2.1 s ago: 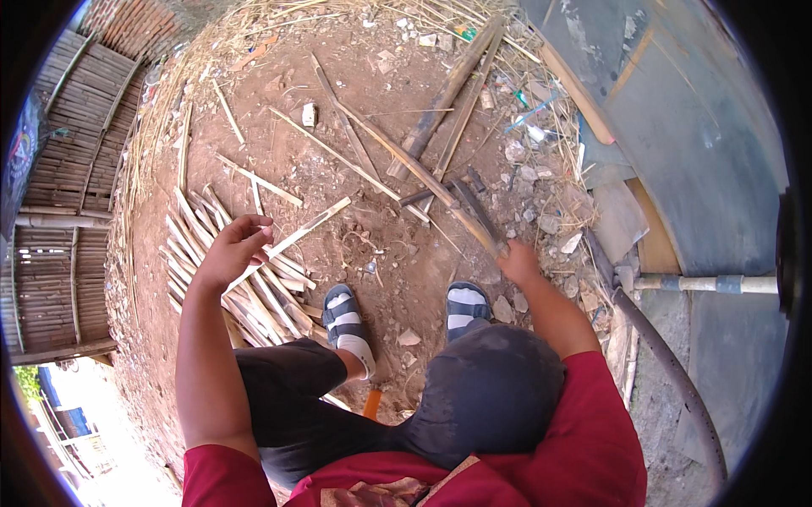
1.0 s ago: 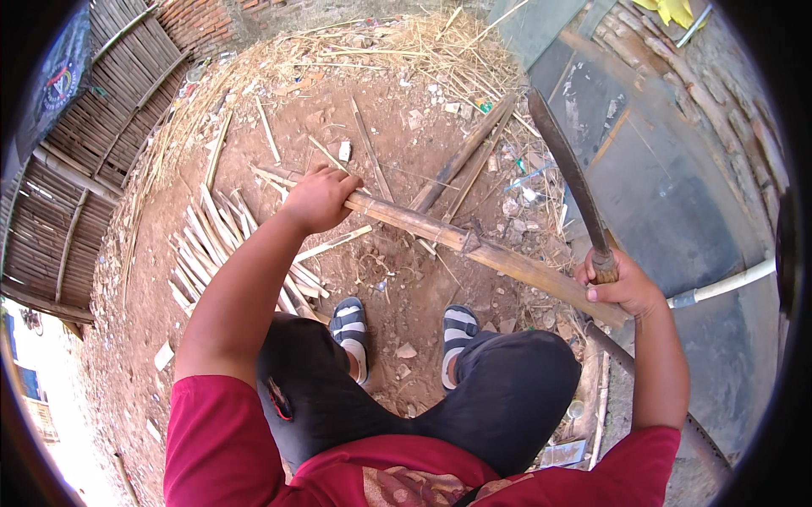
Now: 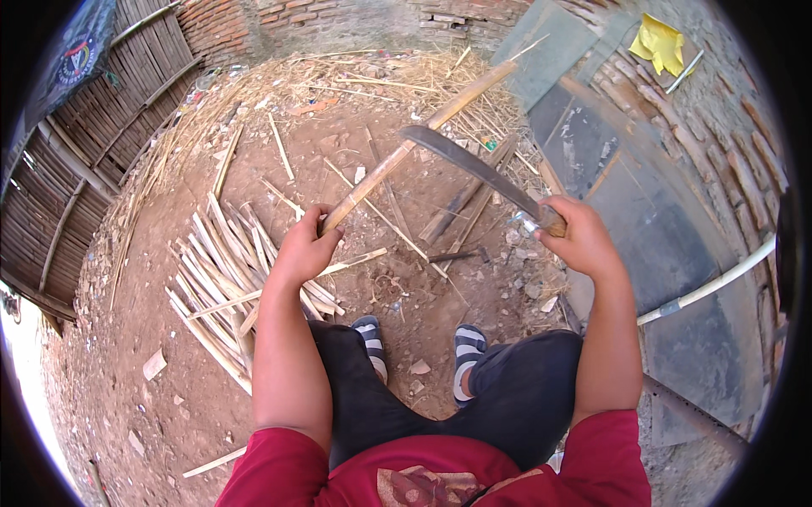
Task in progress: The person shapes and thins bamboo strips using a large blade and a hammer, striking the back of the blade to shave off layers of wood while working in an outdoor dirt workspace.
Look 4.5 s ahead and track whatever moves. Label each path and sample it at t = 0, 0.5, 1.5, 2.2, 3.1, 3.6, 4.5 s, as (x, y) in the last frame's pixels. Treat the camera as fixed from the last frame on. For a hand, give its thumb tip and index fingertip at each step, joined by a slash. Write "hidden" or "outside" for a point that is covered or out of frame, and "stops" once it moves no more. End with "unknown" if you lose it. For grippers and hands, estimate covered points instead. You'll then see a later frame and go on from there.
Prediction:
machete with wooden handle: (492, 179) (445, 221) (446, 211) (439, 216) (469, 179) (467, 180) (460, 169)
wide bamboo strip with a node: (387, 166) (366, 155) (375, 160) (376, 172) (434, 197) (469, 185) (463, 155)
thin pale bamboo sliver: hidden hidden hidden hidden (407, 229) (432, 217) (469, 199)
left hand: (339, 230)/(331, 215) (326, 224)/(318, 208) (328, 229)/(321, 215) (336, 229)/(331, 227) (379, 251)/(357, 215) (458, 289)/(430, 247) (482, 281)/(449, 238)
right hand: (541, 237)/(546, 211) (506, 255)/(505, 231) (506, 247)/(507, 224) (503, 251)/(501, 227) (502, 232)/(513, 208) (502, 237)/(513, 215) (488, 240)/(502, 215)

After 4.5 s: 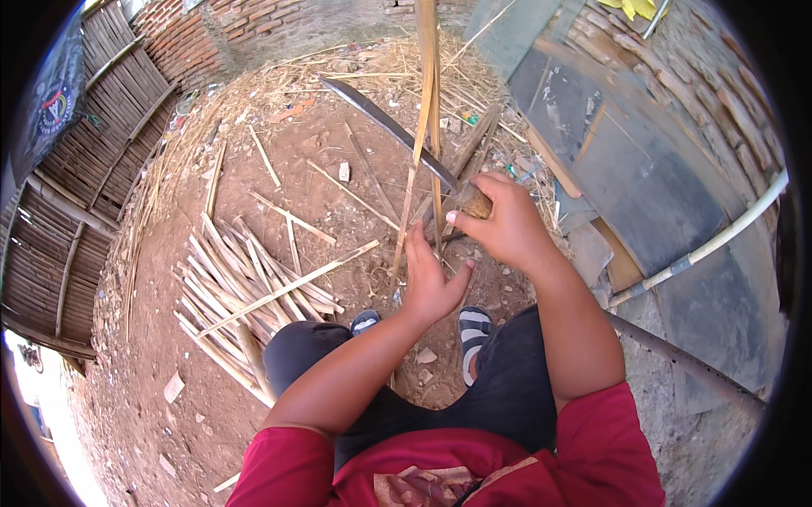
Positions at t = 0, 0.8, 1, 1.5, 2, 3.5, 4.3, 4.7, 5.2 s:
machete with wooden handle: (414, 147) (458, 131) (456, 149) (457, 164) (412, 188) (386, 221) (439, 144) (394, 178) (371, 207)
wide bamboo strip with a node: (421, 133) (439, 162) (423, 162) (375, 190) (321, 175) (292, 263) (305, 253) (386, 162) (392, 201)
thin pale bamboo sliver: (436, 177) (429, 180) (427, 181) (368, 220) (343, 243) (292, 298) (283, 320) (274, 329) (251, 353)
left hand: (464, 261)/(422, 221) (393, 218)/(379, 200) (375, 216)/(357, 206) (316, 256)/(292, 263) (288, 288)/(266, 296) (243, 354)/(230, 357) (247, 339)/(233, 340) (318, 237)/(294, 234) (334, 261)/(311, 259)
right hand: (456, 216)/(469, 188) (474, 203)/(479, 201) (491, 205)/(504, 191) (506, 204)/(504, 194) (465, 226)/(459, 216) (451, 241)/(446, 232) (473, 202)/(478, 177) (469, 212)/(469, 189) (450, 228)/(447, 203)

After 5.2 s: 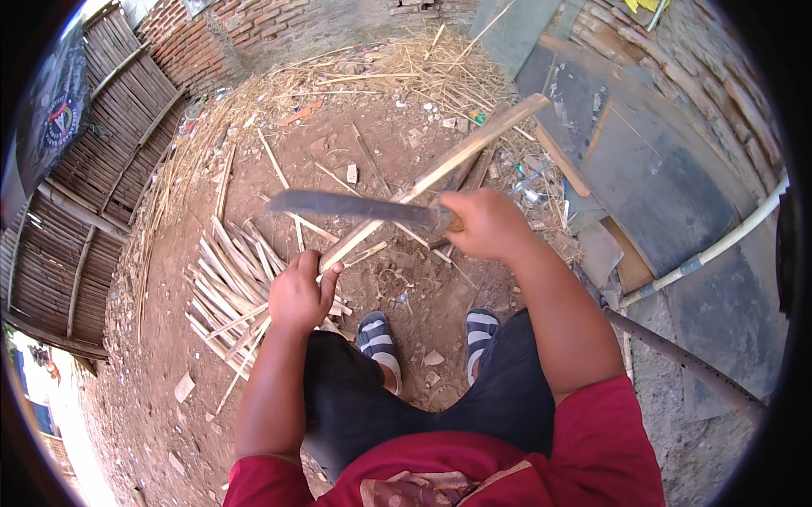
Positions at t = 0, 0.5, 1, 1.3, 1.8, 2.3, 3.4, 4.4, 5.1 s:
machete with wooden handle: (374, 209) (371, 205) (408, 172) (442, 139) (432, 135) (461, 123) (479, 107) (427, 135) (495, 108)
wide bamboo strip with a node: (396, 203) (407, 205) (408, 195) (399, 182) (387, 170) (398, 170) (396, 169) (397, 163) (443, 180)
left hand: (338, 263)/(316, 261) (350, 255)/(331, 267) (348, 253)/(339, 271) (341, 245)/(338, 267) (335, 235)/(316, 232) (338, 237)/(315, 229) (333, 236)/(308, 228) (348, 236)/(322, 231) (397, 252)/(373, 240)
right hand: (453, 229)/(451, 204) (449, 236)/(450, 216) (464, 212)/(483, 199) (474, 199)/(486, 182) (478, 194)/(487, 174) (495, 184)/(503, 176) (500, 179)/(513, 162) (457, 194)/(458, 200) (481, 158)/(476, 162)

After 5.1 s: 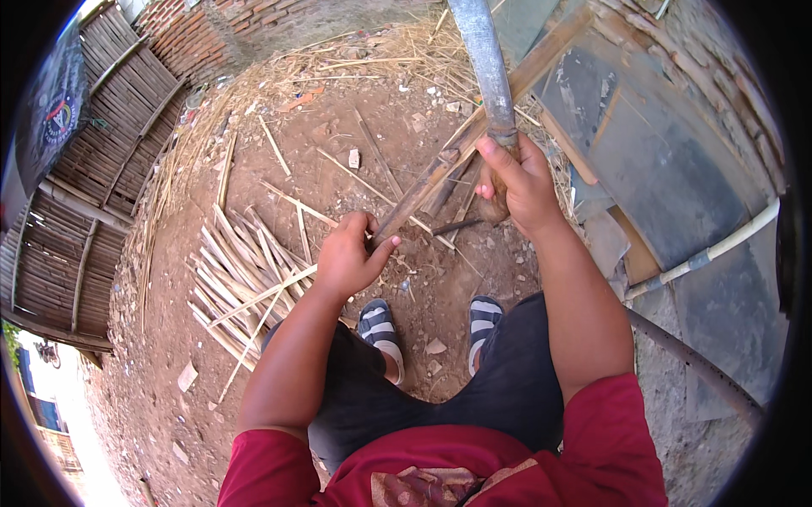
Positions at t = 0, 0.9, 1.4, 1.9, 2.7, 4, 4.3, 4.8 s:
machete with wooden handle: (495, 89) (395, 108) (377, 155) (358, 201) (357, 200) (358, 214) (354, 224) (352, 206)
wide bamboo strip with a node: (441, 165) (374, 168) (332, 183) (332, 178) (319, 191) (324, 193) (323, 202) (323, 195)
left hand: (395, 239)/(370, 227) (396, 202)/(388, 193) (364, 208)/(344, 194) (373, 212)/(349, 205) (187, 85)/(226, 73) (177, 111)/(211, 101) stops
right hand: (481, 142)/(475, 145) (432, 187)/(437, 176) (416, 201)/(406, 210) (384, 229)/(387, 245) (391, 239)/(409, 242) (383, 258)/(403, 253) stops

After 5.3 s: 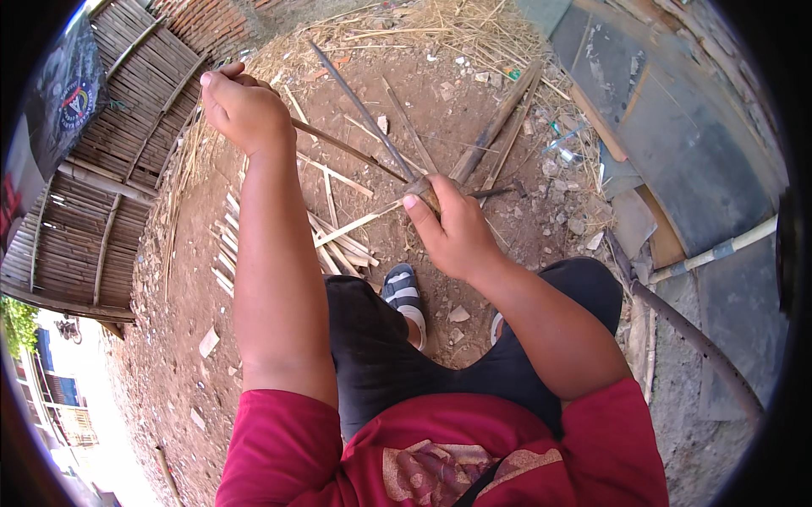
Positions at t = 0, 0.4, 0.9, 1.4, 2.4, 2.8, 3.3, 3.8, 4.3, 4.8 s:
machete with wooden handle: (383, 137) (369, 147) (394, 132) (393, 124) (397, 170) (392, 169) (392, 171) (394, 171) (393, 158) (392, 150)
left hand: (204, 77)/(238, 69) (207, 75)/(242, 67) (208, 75)/(243, 67) (210, 74)/(243, 67) (219, 71)/(255, 66) (221, 72)/(256, 66) (219, 77)/(253, 71) (221, 80)/(256, 75) (223, 82)/(256, 76) (229, 81)/(262, 77)
right hand: (407, 203)/(424, 198) (403, 209)/(420, 206) (416, 197)/(435, 180) (417, 204)/(437, 188) (416, 215)/(437, 202) (414, 220)/(435, 212) (413, 210)/(434, 213) (414, 205)/(435, 212) (413, 198)/(433, 203) (413, 192)/(433, 201)

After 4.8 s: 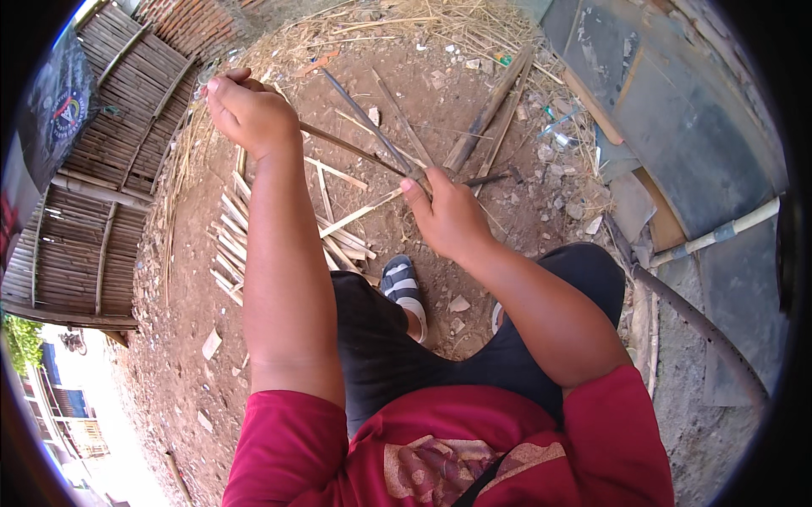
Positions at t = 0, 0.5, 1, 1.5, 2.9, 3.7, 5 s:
machete with wooden handle: (383, 139) (422, 145) (412, 156) (417, 138) (447, 116) (463, 110) (396, 181)
wide bamboo strip with a node: (358, 150) (365, 151) (360, 153) (359, 154) (387, 149) (324, 157) (343, 161)
left hand: (213, 80)/(247, 73) (215, 78)/(250, 72) (213, 79)/(245, 77) (187, 99)/(243, 79) (281, 44)/(340, 45) (142, 84)/(188, 64) (176, 128)/(225, 114)
right hand: (406, 182)/(427, 190) (434, 183)/(452, 192) (425, 187)/(441, 201) (432, 174)/(442, 196) (466, 146)/(468, 181) (484, 135)/(480, 170) (417, 207)/(433, 211)

